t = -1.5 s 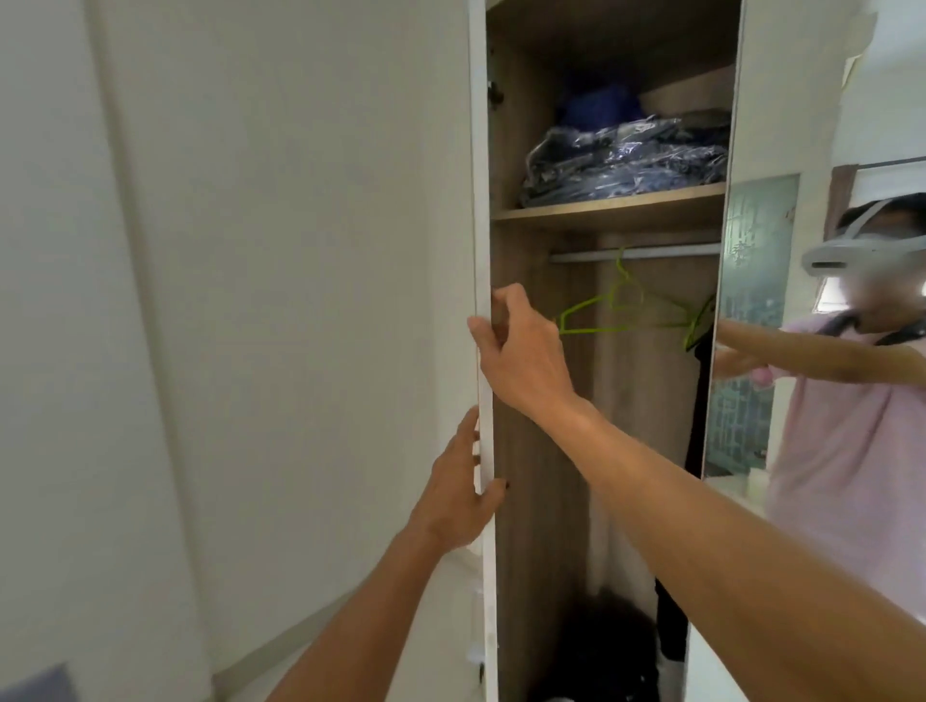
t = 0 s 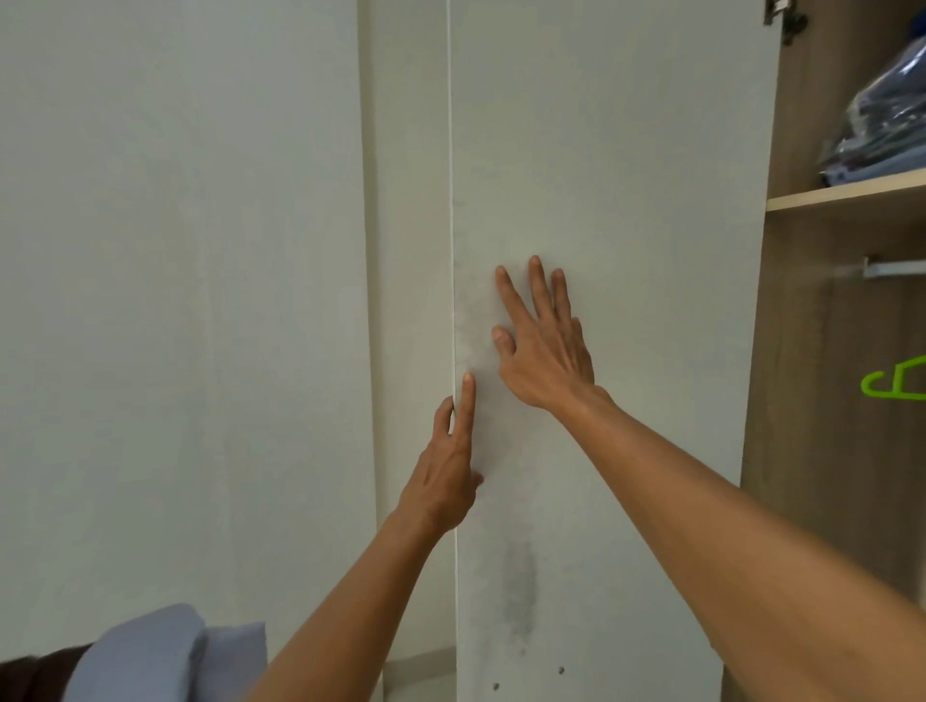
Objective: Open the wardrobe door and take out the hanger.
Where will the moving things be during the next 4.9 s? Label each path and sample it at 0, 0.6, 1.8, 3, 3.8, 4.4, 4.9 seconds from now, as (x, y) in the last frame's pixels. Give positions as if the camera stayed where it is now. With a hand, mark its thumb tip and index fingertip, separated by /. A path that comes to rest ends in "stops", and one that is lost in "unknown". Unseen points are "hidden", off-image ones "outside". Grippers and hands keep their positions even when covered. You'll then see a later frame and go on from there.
white wardrobe door: (608, 355) (560, 381) stops
left hand: (482, 473)/(465, 372) (532, 496)/(536, 430) outside unknown
right hand: (504, 327)/(510, 267) (572, 363)/(579, 314) outside unknown

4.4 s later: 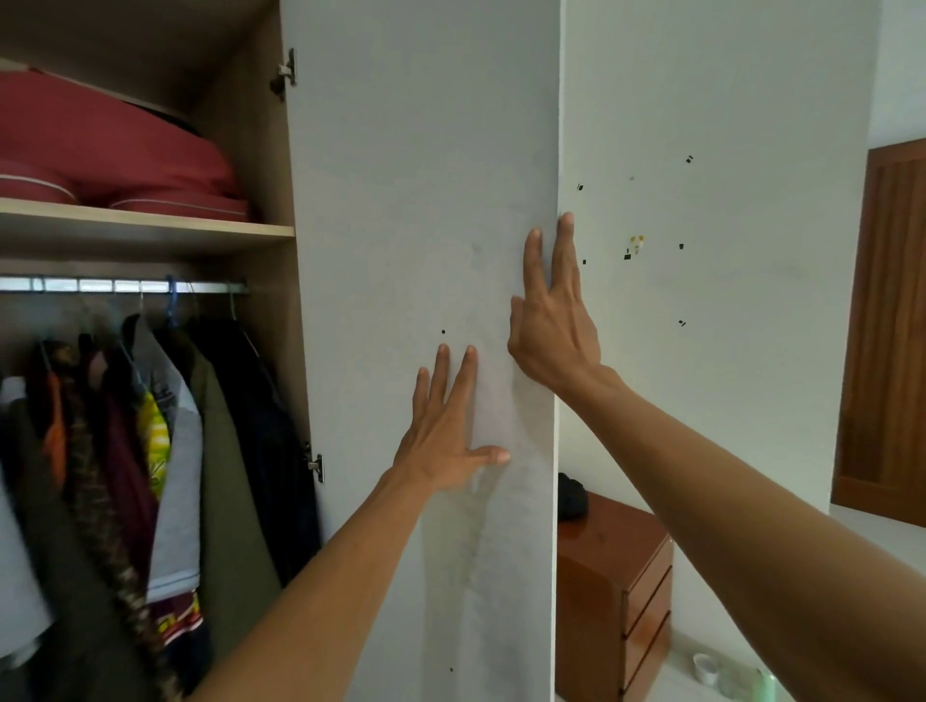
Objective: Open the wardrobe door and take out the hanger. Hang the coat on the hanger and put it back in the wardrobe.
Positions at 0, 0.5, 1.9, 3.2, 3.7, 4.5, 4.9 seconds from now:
mirrored wardrobe door: (434, 347) (431, 395) hidden hidden hidden hidden hidden
left hand: (514, 452)/(467, 348) (380, 491)/(342, 392) outside outside outside outside unknown
right hand: (527, 303)/(541, 232) (401, 359)/(398, 297) outside outside outside outside unknown

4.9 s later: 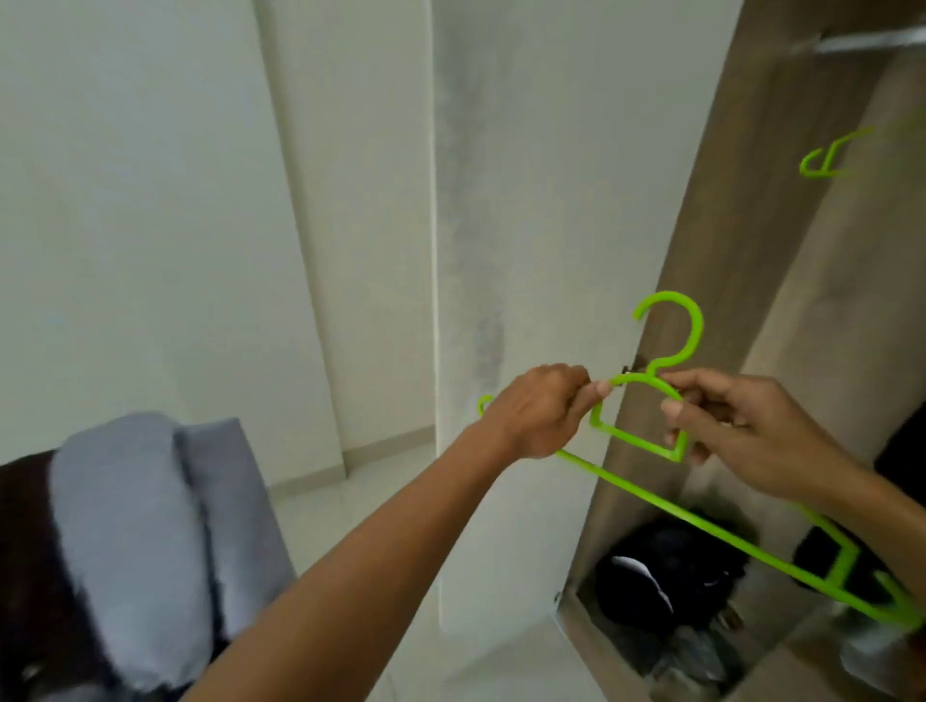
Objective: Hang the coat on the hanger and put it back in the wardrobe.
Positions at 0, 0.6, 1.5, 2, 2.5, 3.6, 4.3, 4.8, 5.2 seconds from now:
green plastic hanger: (644, 441) (45, 650) (48, 447) (147, 443) (134, 433) outside outside outside outside
grey and navy jacket: (166, 550) (166, 550) (166, 550) (172, 533) (170, 515) outside outside outside outside
left hand: (605, 380)/(572, 406) outside (3, 433)/outside (75, 409)/(77, 422) (94, 388)/(94, 404) outside outside outside outside
right hand: (658, 401)/(647, 390) (65, 564)/(77, 583) (28, 379)/(52, 398) (128, 401)/(160, 402) (125, 399)/(132, 395) outside outside outside outside

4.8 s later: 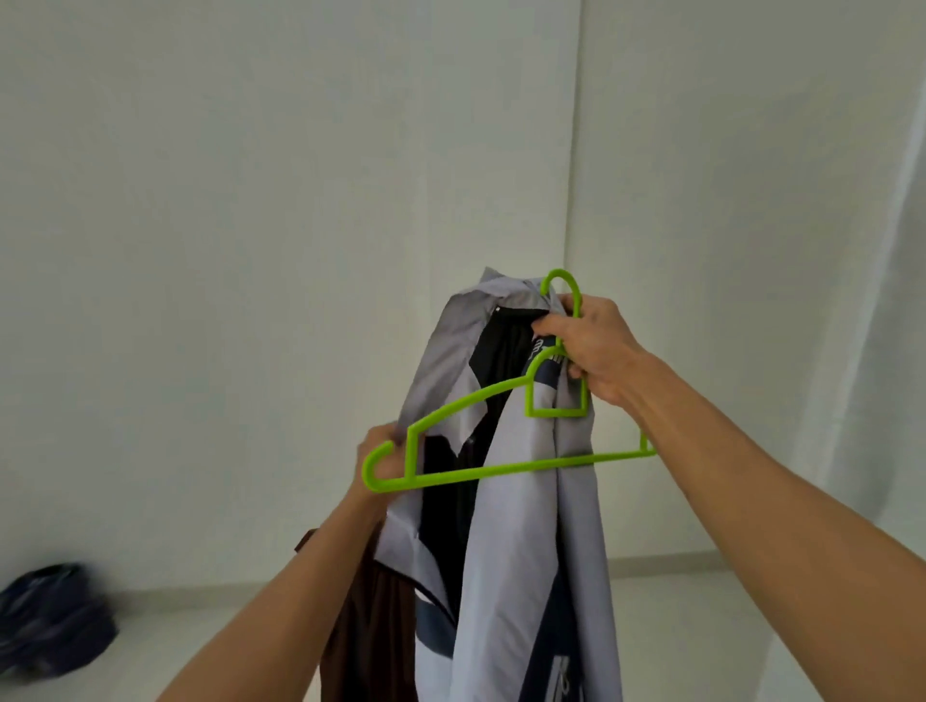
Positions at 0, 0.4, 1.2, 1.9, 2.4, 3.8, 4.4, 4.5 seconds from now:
green plastic hanger: (556, 412) (573, 453) (464, 437) (349, 436) (358, 410) (331, 406) (332, 391) (333, 386)
grey and navy jacket: (506, 521) (450, 526) (330, 553) (328, 552) (330, 544) (347, 535) (375, 519) (378, 519)
left hand: (424, 424)/(420, 453) (369, 332)/(344, 369) (353, 362)/(308, 364) (357, 354)/(333, 376) (353, 351)/(360, 364) (316, 360)/(316, 370) (307, 350)/(306, 361) (304, 345)/(306, 354)
right hand: (534, 326)/(536, 322) (557, 376)/(558, 375) (441, 345)/(467, 360) (376, 319)/(377, 338) (381, 290)/(382, 314) (459, 336)/(464, 353) (438, 324)/(449, 333) (457, 311)/(474, 320)

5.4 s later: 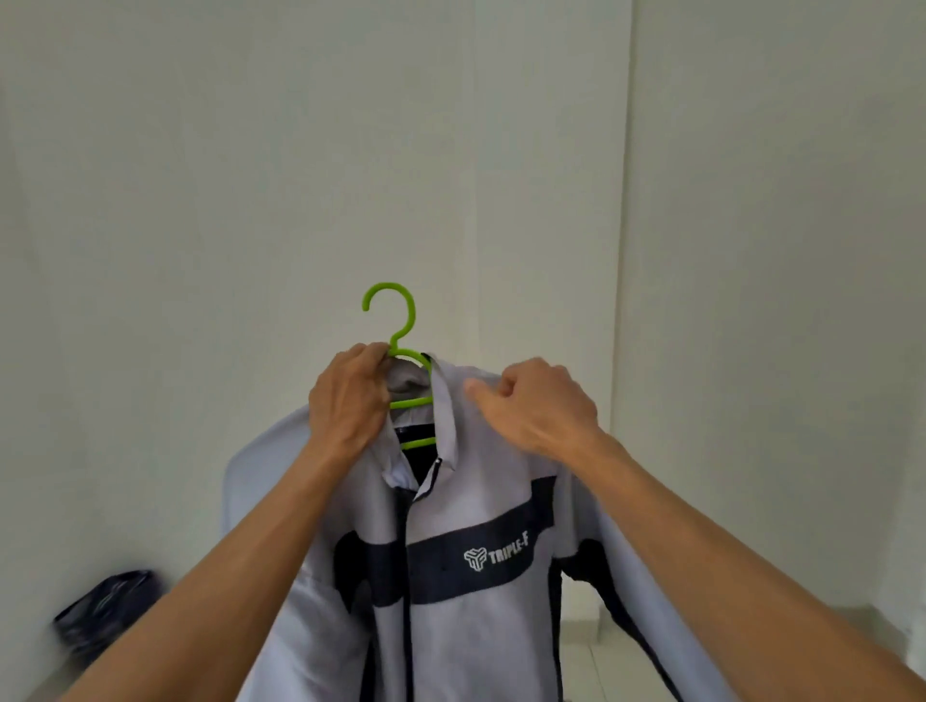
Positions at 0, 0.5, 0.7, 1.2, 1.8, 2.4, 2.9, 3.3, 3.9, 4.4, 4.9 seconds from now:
green plastic hanger: (405, 404) (416, 397) (407, 403) (410, 411) (432, 411) (433, 426) (466, 405) (464, 406) (461, 410) (454, 408) (405, 423)
grey and navy jacket: (427, 557) (425, 536) (410, 545) (428, 547) (433, 555) (424, 561) (440, 555) (449, 555) (424, 564) (423, 563) (398, 575)
left hand: (380, 357)/(384, 353) (387, 354)/(395, 353) (377, 364)/(382, 359) (348, 335)/(360, 340) (397, 380)/(376, 408) (402, 389)/(378, 416) (348, 479)/(322, 439) (296, 407)/(288, 437) (310, 456)/(290, 447) (294, 493)/(235, 480) (393, 381)/(382, 375)
right hand: (469, 388)/(499, 416) (475, 314)/(474, 350) (455, 355)/(442, 361) (454, 374)/(459, 378) (468, 369)/(471, 367) (434, 313)/(441, 312) (444, 283)/(425, 286) (444, 281)/(444, 301) (434, 283)/(430, 296) (425, 281)/(422, 298) (361, 295)/(364, 309)

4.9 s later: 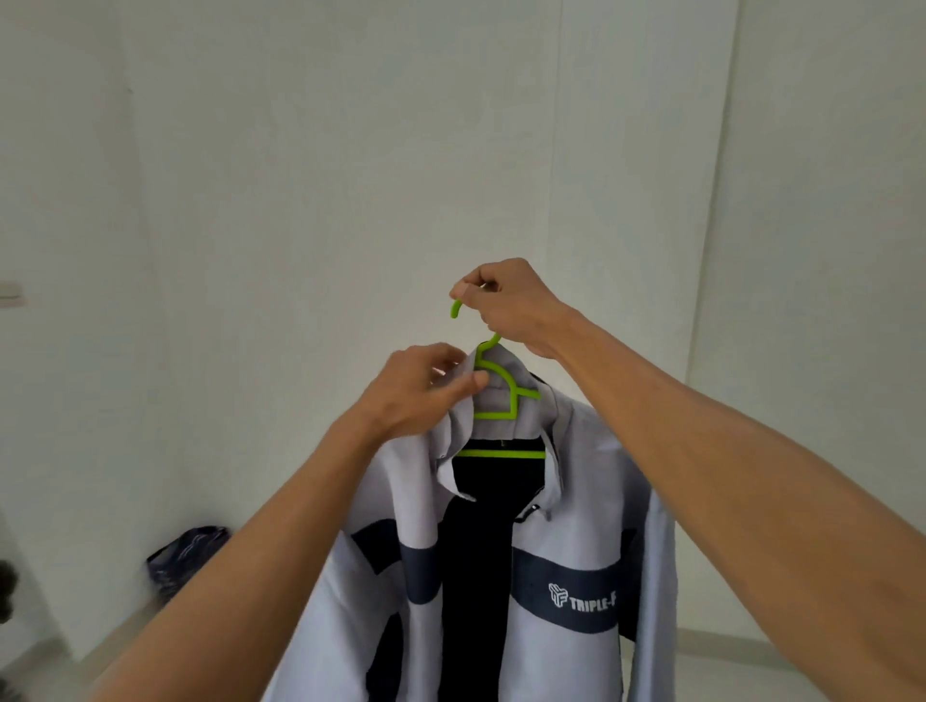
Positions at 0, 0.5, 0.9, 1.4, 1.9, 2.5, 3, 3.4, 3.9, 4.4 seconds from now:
green plastic hanger: (489, 415) (483, 415) (471, 423) (451, 417) (420, 408) (408, 405) (434, 408) (466, 390) (515, 365) (550, 370)
grey and navy jacket: (477, 564) (474, 559) (463, 566) (458, 555) (441, 545) (426, 553) (442, 551) (460, 537) (507, 514) (512, 540)
left hand: (482, 372)/(468, 366) (438, 356)/(444, 378) (461, 307)/(460, 325) (477, 294)/(429, 319) (439, 289)/(400, 309) (431, 280)/(391, 293) (456, 281)/(415, 298) (400, 285)/(403, 312) (410, 374)/(407, 379) (447, 357)/(439, 366)
right hand: (454, 285)/(455, 299) (468, 288)/(468, 300) (461, 291)/(467, 289) (563, 440)/(566, 425) (648, 427)/(625, 419) (590, 488)/(600, 433) (512, 425)/(520, 408) (537, 390)/(554, 402) (590, 375)/(593, 369) (625, 379)/(643, 384)

